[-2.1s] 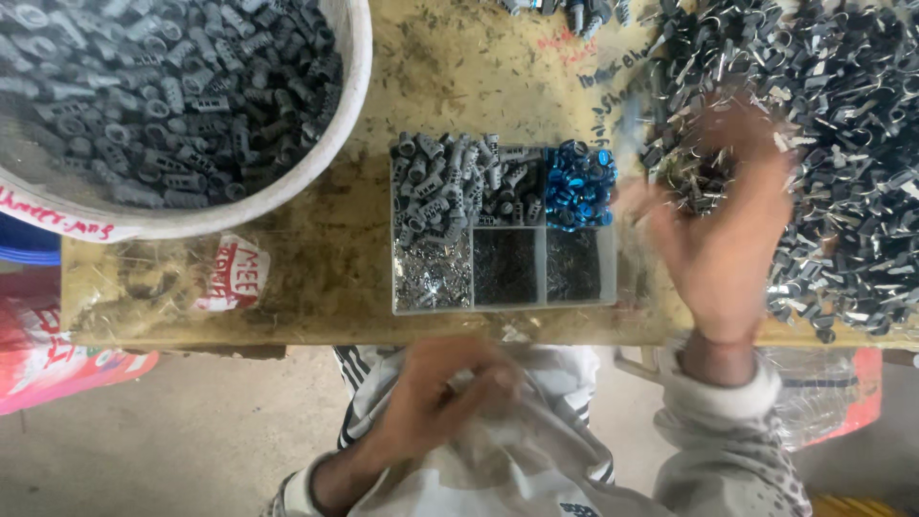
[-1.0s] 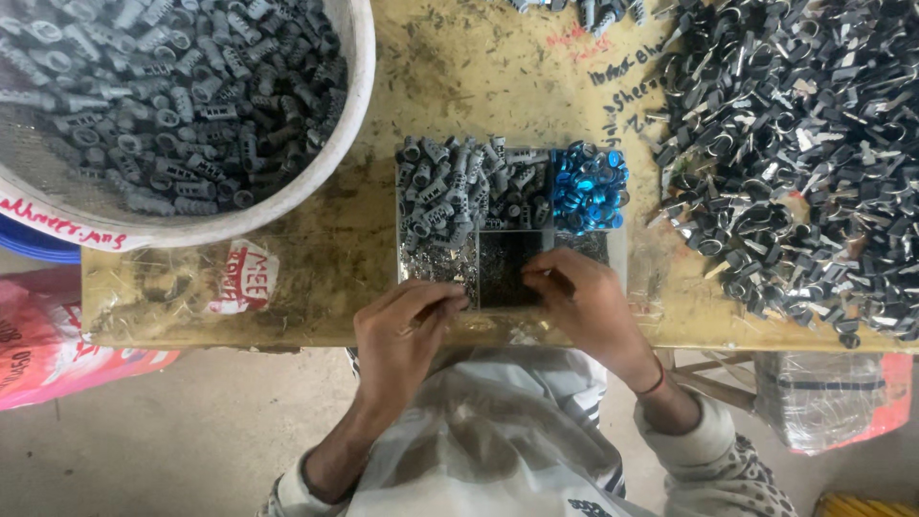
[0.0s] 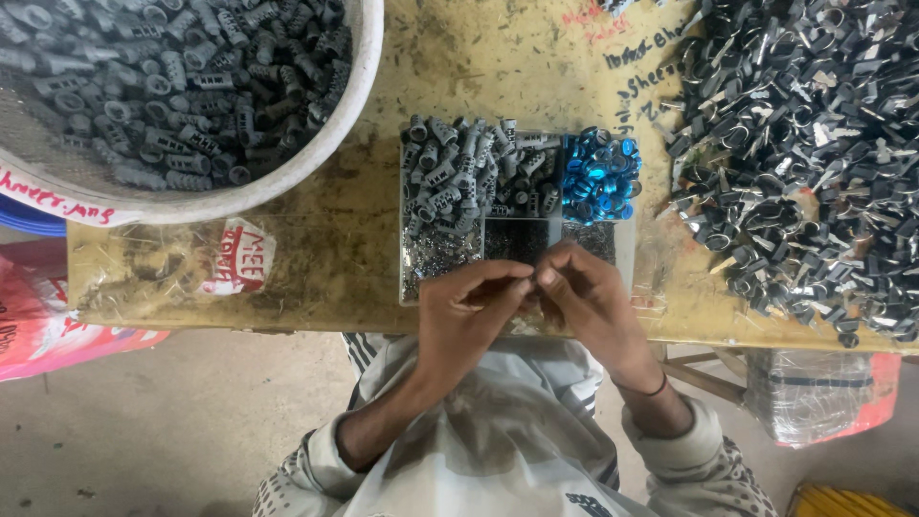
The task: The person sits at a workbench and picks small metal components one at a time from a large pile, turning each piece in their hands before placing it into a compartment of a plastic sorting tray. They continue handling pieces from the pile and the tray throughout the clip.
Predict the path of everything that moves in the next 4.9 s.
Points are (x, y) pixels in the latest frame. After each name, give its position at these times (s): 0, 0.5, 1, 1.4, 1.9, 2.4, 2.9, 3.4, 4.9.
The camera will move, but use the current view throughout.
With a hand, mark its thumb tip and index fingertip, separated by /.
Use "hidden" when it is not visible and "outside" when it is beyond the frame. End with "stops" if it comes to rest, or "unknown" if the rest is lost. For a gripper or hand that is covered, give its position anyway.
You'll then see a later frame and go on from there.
left hand: (520, 286)/(525, 268) (522, 298)/(532, 280) (519, 319)/(522, 304) (517, 325)/(523, 313) (508, 304)/(515, 291) (513, 310)/(515, 301) (525, 313)/(531, 310) (513, 331)/(523, 322) (511, 323)/(504, 323)
right hand: (544, 271)/(542, 281) (549, 286)/(541, 295) (542, 301)/(567, 274) (531, 316)/(539, 293) (609, 278)/(602, 261) (597, 277)/(592, 262) (550, 324)/(553, 318) (531, 342)/(533, 330) (552, 316)/(532, 304)

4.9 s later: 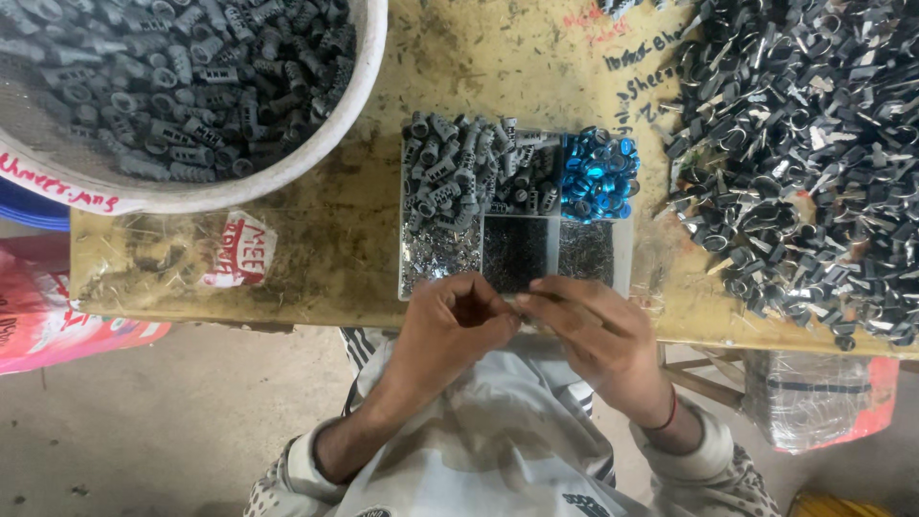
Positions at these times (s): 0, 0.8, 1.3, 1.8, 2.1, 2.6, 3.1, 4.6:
grey lock cylinder: (520, 306) (527, 315) (531, 314) (520, 299) (528, 301) (519, 315) (510, 329) hidden
shiny blue cap: hidden hidden (599, 265) (546, 302) (553, 301) (538, 311) (522, 321) hidden
left hand: (509, 322)/(503, 321) (521, 329)/(532, 315) (529, 319)/(533, 316) (510, 314)/(517, 301) (499, 328)/(519, 308) (499, 347)/(522, 308) (516, 329)/(524, 309) (469, 295)/(467, 281)
right hand: (550, 315)/(531, 302) (579, 221)/(581, 207) (593, 271)/(583, 254) (554, 324)/(546, 290) (558, 317)/(552, 287) (543, 332)/(544, 293) (671, 248)/(656, 219) (642, 264)/(651, 229)

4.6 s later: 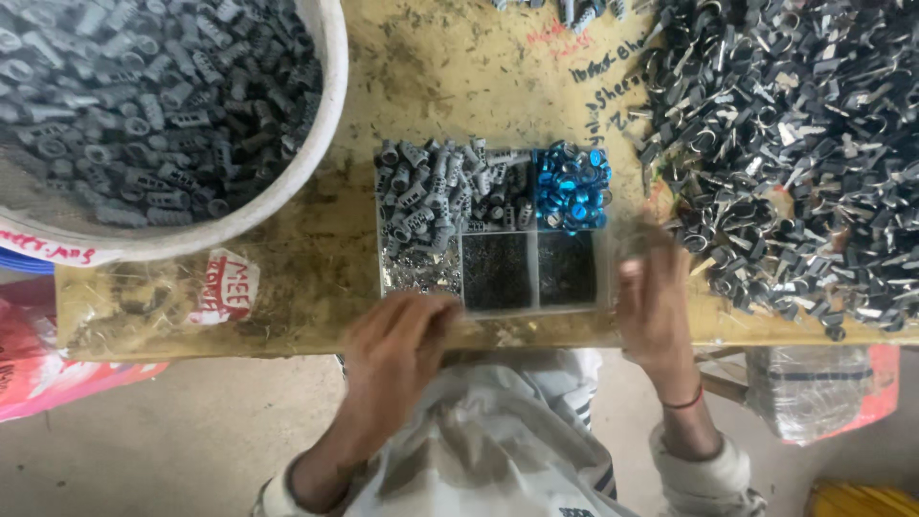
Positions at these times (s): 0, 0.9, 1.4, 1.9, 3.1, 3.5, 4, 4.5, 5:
left hand: (458, 311)/(454, 299) (436, 313)/(437, 292) (479, 306)/(483, 288) (514, 318)/(521, 297) (508, 328)/(510, 320) (509, 334)/(512, 323) (514, 316)/(517, 308) (514, 318)/(520, 311) (509, 326)/(513, 321)
right hand: (628, 268)/(634, 233) (516, 288)/(515, 272) (532, 286)/(530, 278) (532, 312)/(523, 304) (587, 271)/(578, 260) (590, 276)/(597, 269) (533, 329)/(537, 322) (577, 317)/(574, 301) (578, 298)/(574, 286)

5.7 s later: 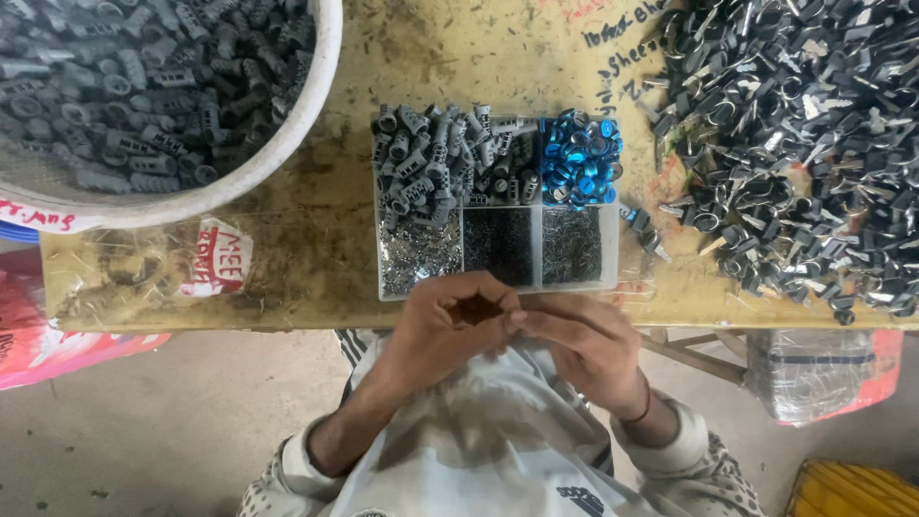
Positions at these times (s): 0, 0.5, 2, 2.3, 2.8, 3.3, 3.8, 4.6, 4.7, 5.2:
grey lock cylinder: (627, 214) (627, 214) (627, 214) (627, 214) (627, 214) (627, 214) (627, 214) (627, 214) (627, 214) (640, 238)
black-headed keys on a ring: (648, 236) (648, 236) (648, 236) (648, 236) (648, 236) (648, 236) (648, 236) (648, 236) (648, 236) (643, 274)
grey lock cylinder: hidden hidden hidden (525, 289) (505, 294) (513, 308) (528, 303) (517, 330) (521, 333) (520, 315)
shiny blue cap: hidden hidden hidden hidden hidden hidden (552, 301) (523, 342) (527, 342) (535, 308)
left hand: (516, 323)/(519, 316) (512, 334)/(518, 329) (483, 294)/(488, 289) (506, 304)/(506, 301) (500, 307)/(493, 306) (501, 321)/(508, 307) (497, 343)/(520, 315) (522, 352)/(538, 321) (520, 353)/(531, 325) (525, 320)/(529, 299)
right hand: (530, 327)/(528, 321) (546, 203)/(540, 193) (524, 279)/(512, 258) (543, 294)/(520, 266) (548, 300)/(519, 285) (575, 233)/(577, 216) (569, 323)/(552, 291) (537, 342)/(527, 291) (552, 344)/(536, 297) (641, 270)/(655, 256)

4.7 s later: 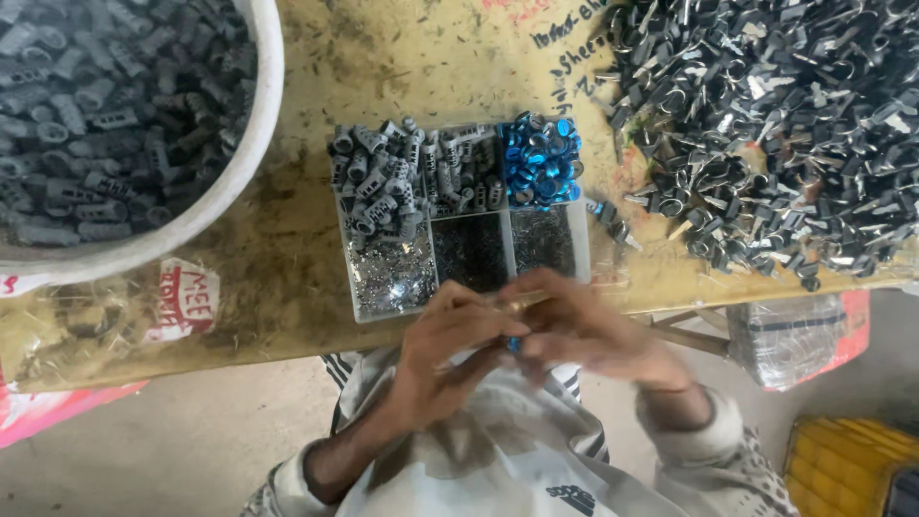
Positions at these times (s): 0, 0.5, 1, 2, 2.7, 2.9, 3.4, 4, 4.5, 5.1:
grey lock cylinder: (595, 207) (609, 230) (532, 262) hidden hidden hidden hidden hidden hidden hidden
black-headed keys on a ring: (616, 227) (617, 265) (540, 293) hidden hidden hidden hidden hidden hidden hidden
grey lock cylinder: (505, 336) (503, 318) (507, 308) hidden hidden hidden hidden hidden hidden hidden
shiny blue cap: (513, 345) (516, 310) (518, 304) hidden hidden hidden hidden hidden hidden hidden
left hand: (507, 356)/(514, 328) (509, 323)/(510, 302) (499, 323)/(505, 293) (406, 291)/(402, 286) (419, 298)/(402, 284) (409, 292)/(417, 272) (484, 289)/(486, 271) (485, 310)/(486, 291) (483, 313)/(489, 301) (497, 304)/(501, 294)
right hand: (537, 343)/(517, 298) (616, 260)/(628, 245) (538, 310)/(565, 289) (494, 272)/(491, 259) (503, 262)/(495, 253) (495, 268)/(492, 256) (515, 285)/(500, 289) (509, 297)/(518, 279) (556, 249)/(558, 240) (532, 295)/(532, 282)

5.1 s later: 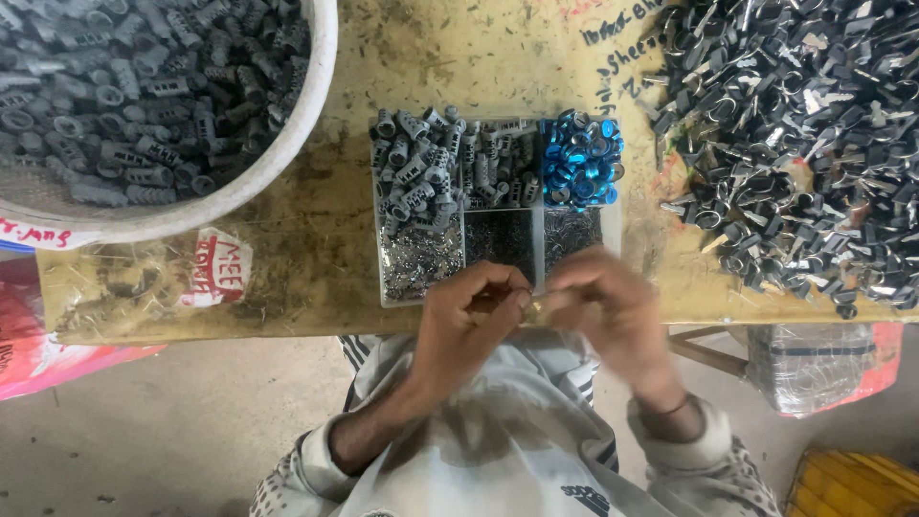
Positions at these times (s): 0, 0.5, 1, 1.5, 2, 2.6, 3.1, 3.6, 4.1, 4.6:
grey lock cylinder: hidden hidden hidden hidden hidden (517, 289) (515, 298) (524, 310) (528, 303) hidden
shiny blue cap: hidden hidden hidden hidden hidden hidden hidden (596, 196) (546, 295) (527, 309)
left hand: (517, 301)/(523, 292) (514, 303)/(520, 294) (516, 307)/(521, 298) (514, 328)/(516, 326) (502, 312)/(507, 312) (504, 301)/(500, 304) (515, 314)/(513, 291) (519, 323)/(529, 317) (502, 345)/(513, 325) (523, 321)/(509, 255)
right hand: (554, 296)/(555, 282) (536, 311)/(544, 297) (537, 309)/(540, 300) (532, 328)/(528, 313) (528, 159)/(531, 143) (539, 292)/(519, 275) (517, 328)/(522, 285) (599, 210)/(613, 193) (559, 295)/(547, 282) (530, 316)/(526, 283)

